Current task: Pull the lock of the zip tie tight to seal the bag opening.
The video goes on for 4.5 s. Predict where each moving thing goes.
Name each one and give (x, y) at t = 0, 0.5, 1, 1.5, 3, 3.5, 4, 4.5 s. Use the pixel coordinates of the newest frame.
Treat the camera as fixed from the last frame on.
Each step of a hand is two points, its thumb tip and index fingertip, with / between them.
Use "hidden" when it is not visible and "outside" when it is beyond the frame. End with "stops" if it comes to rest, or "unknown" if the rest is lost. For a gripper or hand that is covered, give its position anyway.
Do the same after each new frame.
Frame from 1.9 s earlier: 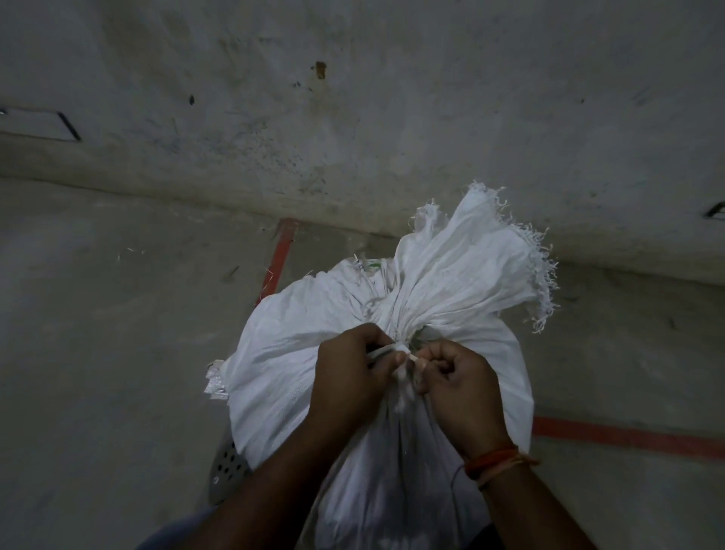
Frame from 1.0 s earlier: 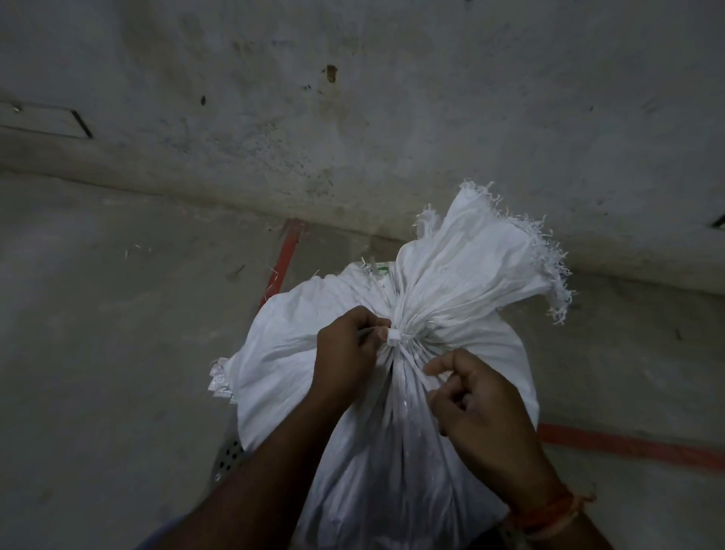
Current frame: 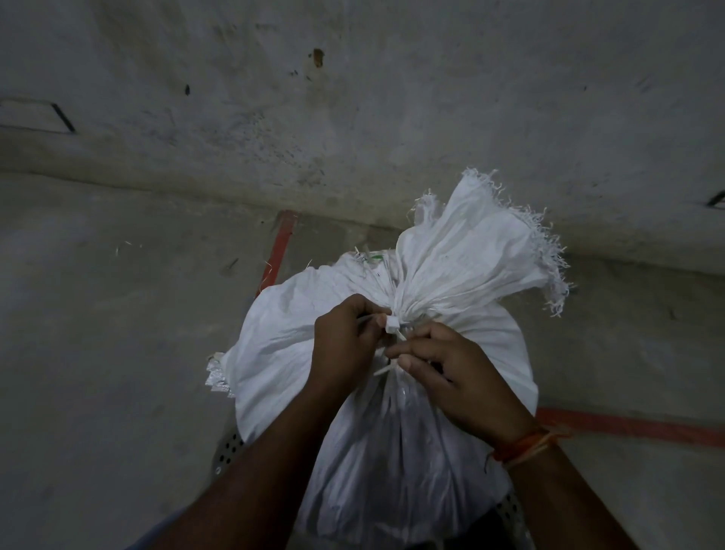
white woven sack: (385, 365) (386, 365) (387, 366) (387, 365) (387, 365) (387, 364) (386, 366) (396, 355)
left hand: (379, 315)/(383, 315) (382, 316)/(386, 316) (385, 316)/(388, 317) (383, 318)/(382, 323) (387, 317)/(378, 328) (385, 316)/(384, 325) (384, 322)/(384, 328) (434, 301)/(413, 264)
right hand: (400, 358)/(385, 354) (407, 333)/(415, 346) (405, 332)/(419, 346) (395, 338)/(413, 342) (392, 344)/(393, 318) (395, 329)/(404, 321) (417, 323)/(424, 334) (463, 277)/(452, 268)

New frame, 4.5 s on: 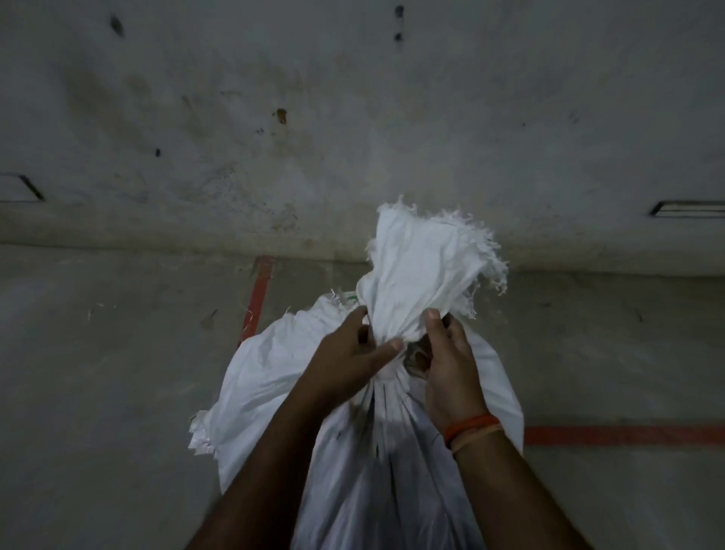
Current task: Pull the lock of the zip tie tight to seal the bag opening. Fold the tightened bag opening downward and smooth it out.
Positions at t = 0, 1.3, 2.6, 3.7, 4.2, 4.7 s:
white woven sack: (376, 397) (383, 396) (392, 402) (397, 399) (392, 402) (388, 400)
left hand: (405, 340)/(384, 305) (420, 192)/(391, 150) (455, 200)/(373, 181) (449, 237)/(424, 236) (430, 228)/(425, 249) (414, 209)/(391, 243)
right hand: (430, 313)/(421, 304) (436, 176)/(420, 162) (418, 176)/(423, 213) (438, 227)/(431, 183) (453, 216)/(437, 192) (428, 272)/(427, 278)

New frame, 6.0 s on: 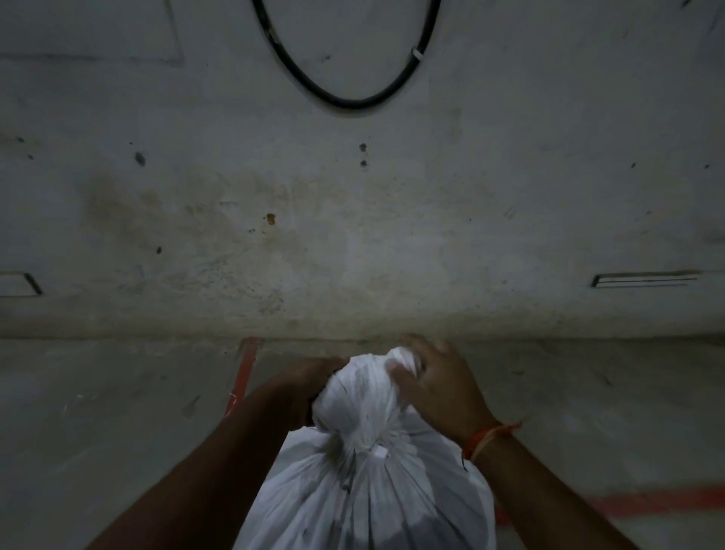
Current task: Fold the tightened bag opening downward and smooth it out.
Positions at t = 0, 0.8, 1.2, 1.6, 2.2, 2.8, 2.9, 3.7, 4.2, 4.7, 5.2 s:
white woven sack: (368, 471) (355, 473) (350, 477) (342, 481) (348, 489) (359, 464) (359, 460) (354, 281) outside outside outside
white zip tie: (378, 451) (382, 447) (379, 448) (377, 459) (376, 465) (376, 471) (377, 468) (389, 243) outside outside outside
left hand: (346, 364)/(350, 384) (343, 384)/(343, 388) (322, 397)/(326, 425) (316, 422)/(327, 420) (348, 535)/(335, 414) (350, 478)/(342, 440) (346, 473)/(341, 447) (381, 225)/(356, 255) outside outside outside
right hand: (388, 363)/(395, 346) (380, 387)/(381, 384) (391, 394)/(382, 382) (374, 520)/(363, 406) (366, 467)/(369, 417) (376, 472)/(374, 428) (373, 475)/(376, 426) (390, 250)/(397, 259) outside outside outside

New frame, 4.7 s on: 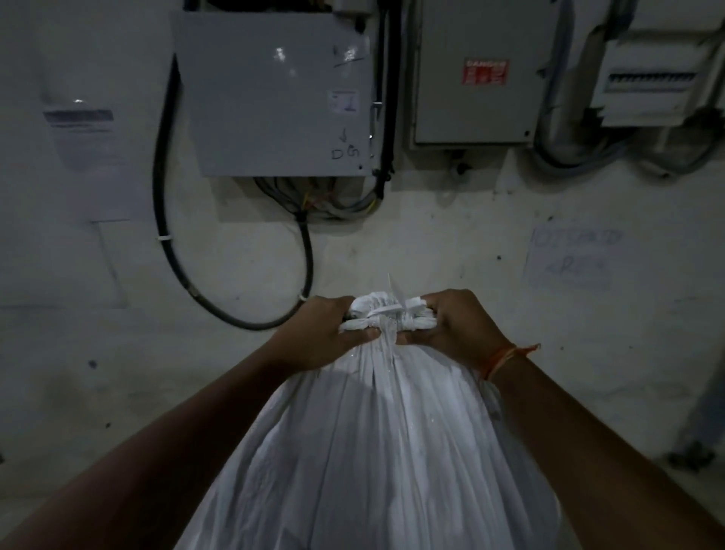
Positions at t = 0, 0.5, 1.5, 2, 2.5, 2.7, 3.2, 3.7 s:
white woven sack: (379, 442) (543, 398) outside outside outside outside (711, 418) (635, 480)
white zip tie: (397, 307) (558, 291) outside outside hidden hidden hidden hidden
left hand: (378, 328)/(356, 325) (539, 307)/(517, 300) outside/(706, 278) outside/(719, 280) outside/(716, 284) outside/(699, 295) (677, 355)/(653, 350) (623, 440)/(603, 434)
right hand: (393, 341)/(402, 324) (558, 322)/(563, 306) outside outside outside outside (691, 360)/(693, 356) (640, 442)/(631, 437)

